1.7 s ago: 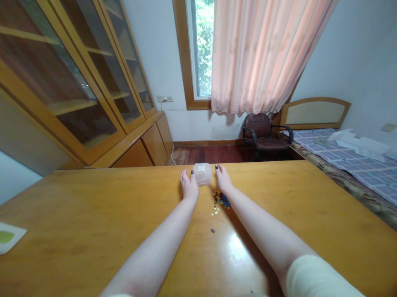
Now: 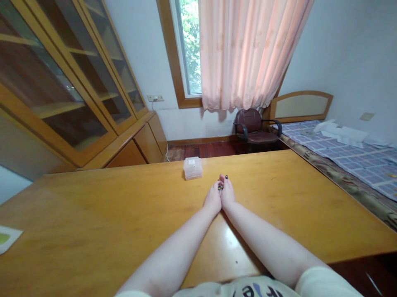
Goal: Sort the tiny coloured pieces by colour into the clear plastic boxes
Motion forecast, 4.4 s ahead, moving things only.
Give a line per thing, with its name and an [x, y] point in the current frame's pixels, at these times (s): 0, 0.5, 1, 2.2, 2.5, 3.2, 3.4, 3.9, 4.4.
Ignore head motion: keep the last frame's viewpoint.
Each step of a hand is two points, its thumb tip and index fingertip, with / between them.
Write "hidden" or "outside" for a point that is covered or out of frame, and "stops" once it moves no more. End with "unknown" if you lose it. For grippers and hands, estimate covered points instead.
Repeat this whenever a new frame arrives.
pile of tiny coloured pieces: [220, 189] [213, 199] [217, 201] [214, 193] [213, 195] [217, 192] [214, 190] stops
left hand: [222, 190]/[223, 183] [203, 184]/[208, 181] [223, 208]/[222, 189] [214, 191]/[216, 184] [218, 210]/[211, 187] [216, 193]/[217, 183] [212, 192]/[213, 181] [209, 194]/[211, 184] [207, 197]/[204, 185]
right hand: [225, 178]/[218, 175] [224, 177]/[218, 177] [228, 190]/[226, 180] [228, 179]/[220, 180] [225, 179]/[221, 178] [223, 177]/[219, 178] [224, 177]/[220, 177] [212, 197]/[211, 184] [218, 197]/[219, 180]

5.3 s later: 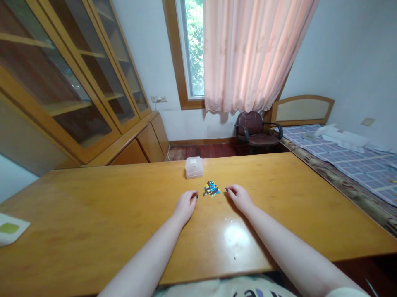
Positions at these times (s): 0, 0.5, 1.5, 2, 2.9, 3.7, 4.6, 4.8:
small clear plastic box with white label: [194, 163] [194, 163] [194, 163] [194, 163] [193, 162] [211, 187] [216, 185] [217, 186]
left hand: [195, 197]/[198, 193] [197, 197]/[190, 184] [200, 199]/[193, 186] [195, 195]/[192, 185] [193, 167]/[193, 159] [210, 190]/[211, 181] [211, 188]/[213, 182] [215, 192]/[218, 184]
right hand: [228, 190]/[225, 190] [222, 197]/[228, 181] [220, 197]/[227, 183] [230, 186]/[228, 186] [229, 181]/[227, 187] [228, 178]/[224, 174] [216, 188]/[216, 178] [216, 188]/[215, 180]

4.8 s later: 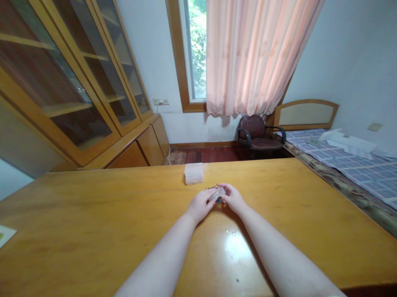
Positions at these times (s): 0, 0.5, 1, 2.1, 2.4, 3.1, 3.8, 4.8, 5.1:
small clear plastic box with white label: [218, 193] [217, 198] [211, 200] [215, 190] [239, 178] [241, 175] [241, 176] stops
left hand: [216, 200]/[219, 191] [215, 199]/[219, 197] [204, 186]/[206, 185] [195, 183]/[196, 179] [195, 184]/[198, 182] [196, 185]/[198, 182] stops
right hand: [218, 195]/[217, 186] [217, 192]/[215, 193] [216, 194]/[214, 187] [221, 187]/[223, 183] [244, 177]/[245, 174] [238, 185]/[240, 179] [245, 178]/[250, 176] [244, 177]/[244, 176] [247, 175]/[251, 169]

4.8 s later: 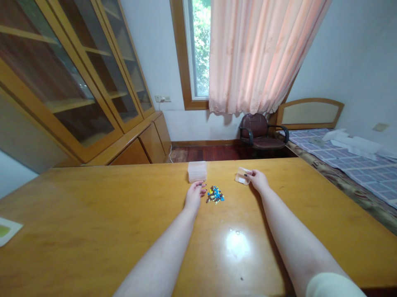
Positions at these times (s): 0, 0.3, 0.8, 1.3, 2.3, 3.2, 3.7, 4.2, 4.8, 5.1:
small clear plastic box with white label: [243, 177] [243, 177] [244, 174] [251, 174] stops
medium clear plastic box: [197, 167] [197, 167] [197, 167] [197, 167] [200, 168] [223, 188] [223, 188] [219, 190] [215, 192] [215, 189]
left hand: [202, 186]/[202, 182] [201, 185]/[202, 182] [202, 186]/[203, 183] [202, 185]/[203, 183] [203, 178]/[206, 172] [218, 194]/[222, 186] [217, 194]/[222, 187] [209, 186]/[213, 181] [200, 179]/[202, 178] [198, 178]/[200, 177]
right hand: [246, 176]/[246, 175] [250, 174]/[254, 168] [230, 187]/[234, 176] [243, 187]/[244, 176] [226, 184]/[225, 180] [223, 191]/[220, 186] [220, 191]/[221, 188] [221, 192]/[219, 184] [228, 187]/[213, 183] [224, 186]/[226, 171]

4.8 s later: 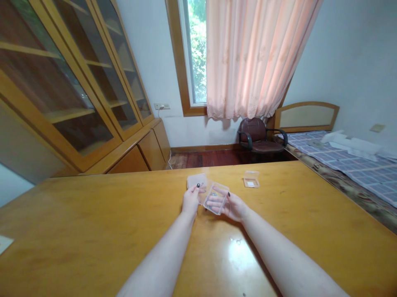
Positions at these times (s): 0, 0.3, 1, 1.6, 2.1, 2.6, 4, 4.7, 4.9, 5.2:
medium clear plastic box: [215, 199] [215, 196] [212, 196] [234, 180] stops
large clear plastic box: [197, 180] [197, 180] [197, 180] [197, 180] [197, 180] [199, 180] [220, 194] [219, 199] [216, 203] [210, 200]
left hand: [200, 185]/[201, 184] [197, 185]/[200, 184] [195, 183]/[196, 182] [194, 186]/[195, 181] [196, 187]/[199, 184] [200, 190]/[198, 177] [217, 202]/[220, 190] [212, 196]/[215, 191] [202, 188]/[204, 185] [196, 184]/[198, 183]
right hand: [227, 193]/[213, 189] [224, 193]/[226, 177] [218, 207]/[215, 207] [230, 189]/[228, 188] [223, 195]/[225, 186] [224, 191]/[225, 183] [222, 199]/[219, 189] [220, 201]/[220, 195] [221, 205]/[217, 196] [221, 200]/[217, 187]

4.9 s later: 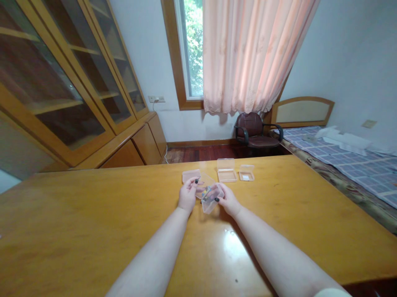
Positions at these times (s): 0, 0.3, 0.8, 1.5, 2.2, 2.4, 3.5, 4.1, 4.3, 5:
large clear plastic box: [210, 196] [204, 193] [200, 197] [205, 176] stops
flat clear plastic box: [192, 176] [192, 176] [192, 176] [174, 179] stops
left hand: [197, 181]/[199, 179] [191, 178]/[193, 177] [191, 179]/[193, 179] [182, 185]/[174, 177] [185, 182]/[180, 173] [206, 194]/[206, 181] stops
right hand: [216, 199]/[212, 190] [215, 193]/[212, 181] [210, 207]/[206, 203] [210, 182]/[210, 185] [213, 179]/[213, 178] [221, 180]/[222, 174] [214, 189]/[218, 176] [213, 190]/[216, 177] [214, 189]/[218, 176] [229, 180]/[236, 173]

